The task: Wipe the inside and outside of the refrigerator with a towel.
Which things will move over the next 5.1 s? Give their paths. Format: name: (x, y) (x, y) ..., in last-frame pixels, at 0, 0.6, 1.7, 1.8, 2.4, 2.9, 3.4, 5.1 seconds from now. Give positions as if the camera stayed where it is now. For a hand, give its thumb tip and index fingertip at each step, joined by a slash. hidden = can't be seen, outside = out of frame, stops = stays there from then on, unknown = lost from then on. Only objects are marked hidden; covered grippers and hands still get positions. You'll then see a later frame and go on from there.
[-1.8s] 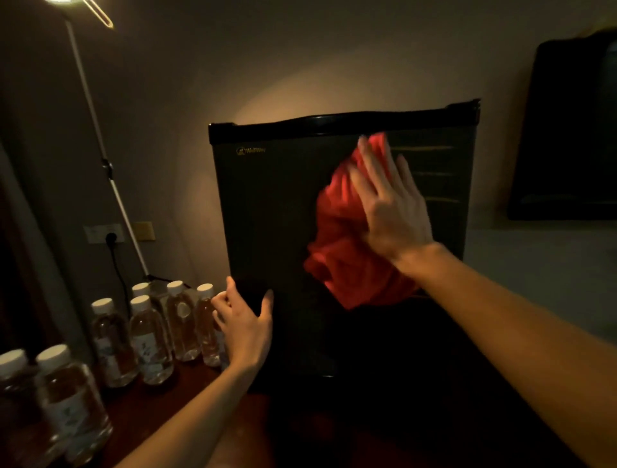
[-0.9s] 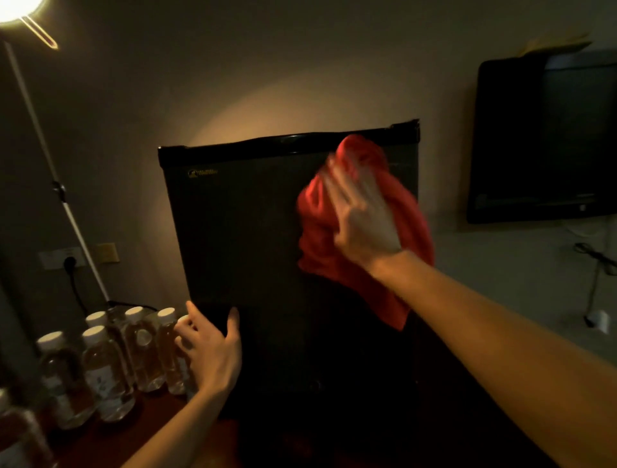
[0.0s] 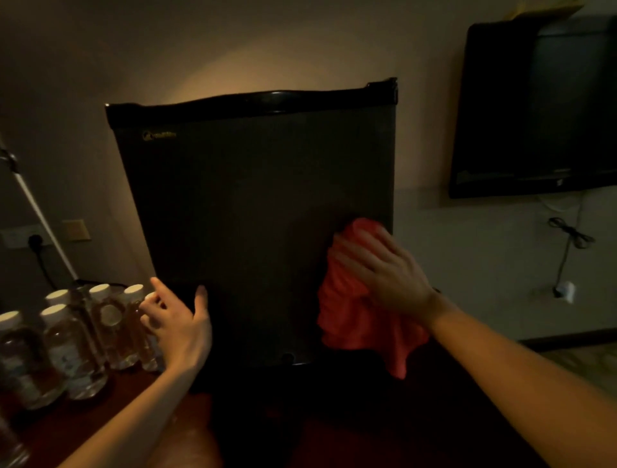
red towel: (366, 294) (346, 267) (326, 256) (325, 258) (348, 237) (368, 247) (403, 276) (395, 183)
left hand: (198, 289)/(152, 282) (197, 287)/(152, 283) (200, 291)/(154, 283) (200, 290)/(154, 283) (193, 287)/(153, 282) (201, 280)/(150, 284) (195, 280)/(149, 289) (283, 186)/(219, 189)
right hand: (353, 283)/(336, 246) (332, 247)/(325, 213) (320, 221)/(294, 186) (318, 222)/(294, 181) (353, 201)/(337, 163) (360, 225)/(352, 190) (407, 245)/(402, 216) (382, 156)/(386, 144)

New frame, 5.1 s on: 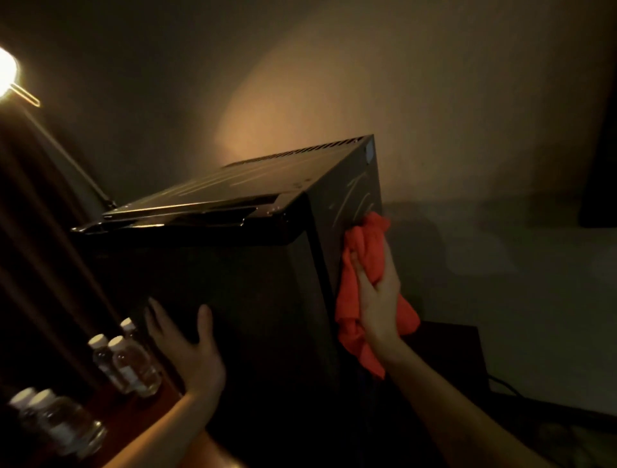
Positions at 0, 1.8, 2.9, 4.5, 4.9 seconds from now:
red towel: (366, 290) (381, 237) (385, 283) hidden (123, 237)
left hand: (196, 312)/(156, 300) (308, 245)/(251, 212) (310, 241)/(274, 204) unknown
right hand: (349, 251)/(367, 224) (378, 183)/(383, 185) (373, 257)/(381, 248) unknown

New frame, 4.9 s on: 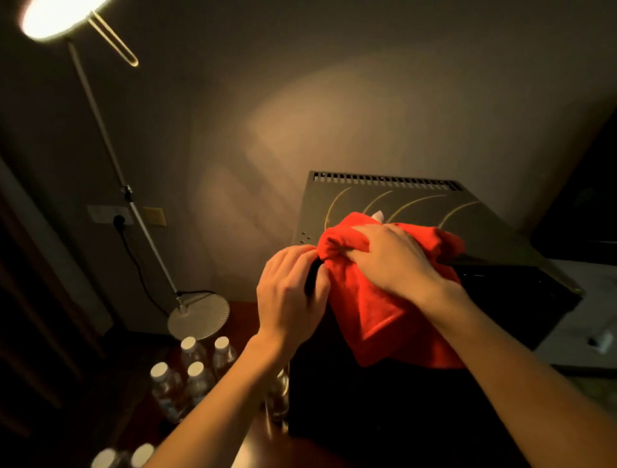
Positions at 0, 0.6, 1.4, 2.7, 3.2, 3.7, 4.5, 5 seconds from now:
red towel: (388, 288) (363, 236) (375, 216) (459, 225) (470, 221) (423, 214) (448, 210) (455, 210)
left hand: (323, 263)/(320, 255) (340, 228)/(330, 243) (369, 213)/(354, 215) (438, 216)/(423, 220) (459, 213)/(440, 218) (438, 208)/(420, 216) (460, 202)/(438, 211) (454, 205)/(432, 215)
right hand: (343, 247)/(346, 239) (317, 220)/(324, 197) (337, 202)/(344, 185) (430, 207)/(442, 194) (439, 211)/(439, 189) (386, 209)/(378, 192) (424, 207)/(423, 187) (422, 212)/(417, 194)

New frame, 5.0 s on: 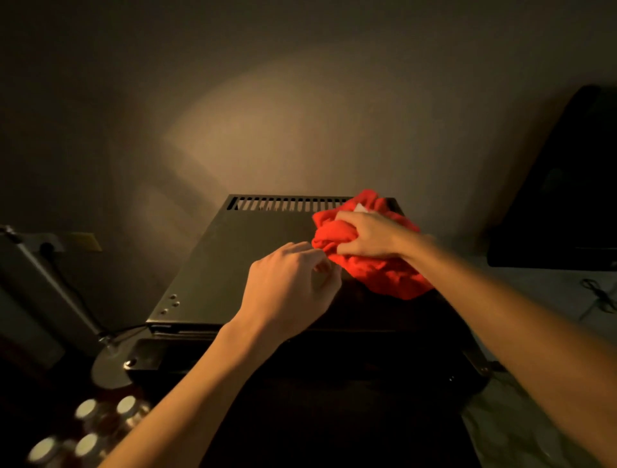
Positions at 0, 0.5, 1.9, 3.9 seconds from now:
red towel: (374, 247) (348, 253) (190, 378) (153, 348)
left hand: (341, 264)/(325, 270) (284, 273)/(275, 280) (173, 455)/(180, 441) (158, 402)/(169, 354)
right hand: (336, 252)/(335, 227) (302, 263)/(302, 247) (159, 403)/(173, 370) (136, 372)/(156, 343)

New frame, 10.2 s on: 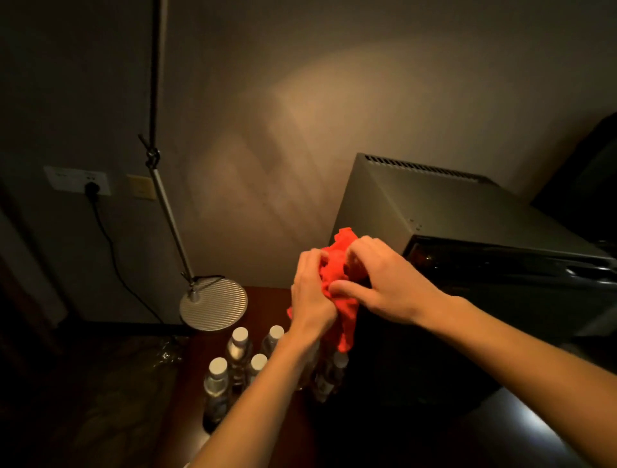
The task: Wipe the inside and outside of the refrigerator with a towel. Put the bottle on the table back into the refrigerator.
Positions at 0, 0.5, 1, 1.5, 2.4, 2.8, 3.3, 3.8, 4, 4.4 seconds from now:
red towel: (337, 285) (344, 317) (434, 388) (469, 463) (529, 457) (526, 434) (534, 429) (536, 443) stops
left hand: (345, 304)/(339, 262) (353, 315)/(347, 280) (395, 322)/(387, 308) (415, 383)/(385, 347) (513, 432)/(507, 416) (534, 433)/(528, 404) (537, 425)/(524, 397) (405, 429)/(403, 427) (378, 416)/(373, 403) (381, 359)/(363, 338)
right hand: (329, 289)/(349, 268) (351, 336)/(343, 270) (442, 397)/(432, 354) (468, 454)/(467, 417) outside/(536, 425) (529, 431)/(534, 409) (539, 437)/(527, 398) (465, 459)/(458, 433) (428, 451)/(421, 421) (406, 421)/(399, 392)

